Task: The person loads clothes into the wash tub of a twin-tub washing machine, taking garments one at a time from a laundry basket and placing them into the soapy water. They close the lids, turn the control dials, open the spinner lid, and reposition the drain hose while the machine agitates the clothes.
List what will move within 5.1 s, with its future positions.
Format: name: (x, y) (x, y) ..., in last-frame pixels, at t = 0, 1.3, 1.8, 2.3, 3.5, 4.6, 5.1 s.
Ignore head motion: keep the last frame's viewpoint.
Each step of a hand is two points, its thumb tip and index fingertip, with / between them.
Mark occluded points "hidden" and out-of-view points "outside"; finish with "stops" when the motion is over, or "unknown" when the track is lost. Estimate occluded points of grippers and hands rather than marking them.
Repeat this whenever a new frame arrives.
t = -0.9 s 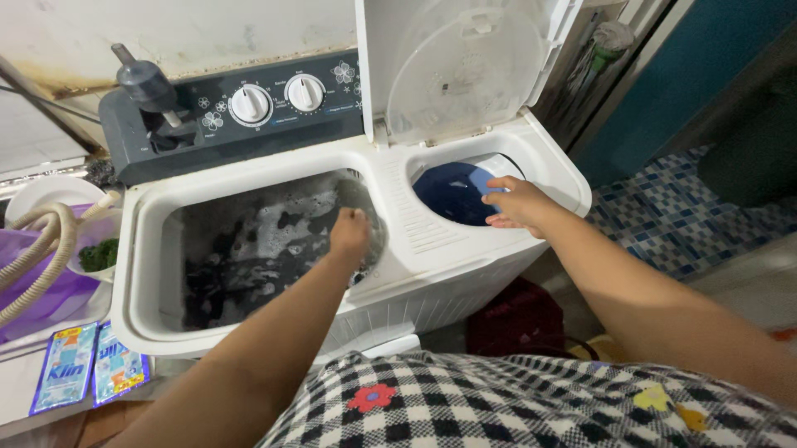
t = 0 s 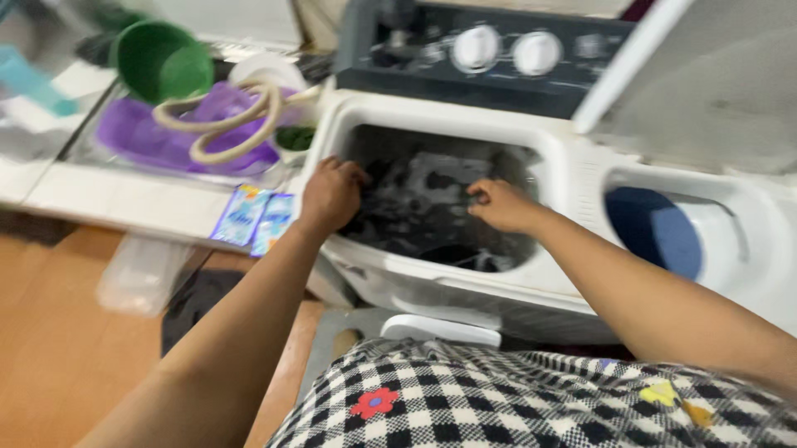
black garment: (417, 224) (494, 174) (446, 221) (408, 203) (527, 150) (439, 237) (439, 237)
left hand: (354, 181)/(362, 183) (432, 190)/(423, 181) (401, 209)/(396, 213) (347, 127)/(355, 135) (487, 118)/(476, 114) (384, 182)/(382, 183) (362, 168)/(363, 168)
right hand: (469, 211)/(472, 190) (559, 78)/(544, 90) (490, 216)/(502, 189) (479, 212)/(487, 199) (642, 87)/(636, 120) (445, 194)/(461, 159) (458, 166)/(463, 176)

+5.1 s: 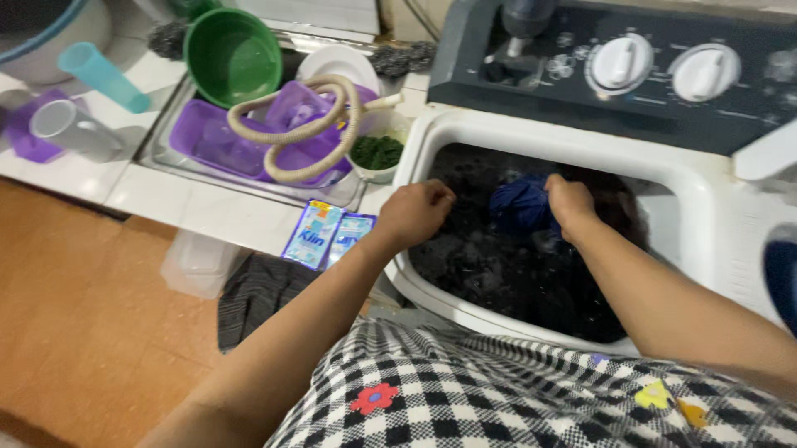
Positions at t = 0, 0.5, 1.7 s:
navy blue garment: (523, 205) (593, 187) (558, 288)
left hand: (451, 201)/(451, 198) (545, 251)/(517, 202) (477, 233)/(470, 232)
right hand: (550, 185)/(551, 194) (649, 105)/(645, 120) (514, 236)/(540, 219)

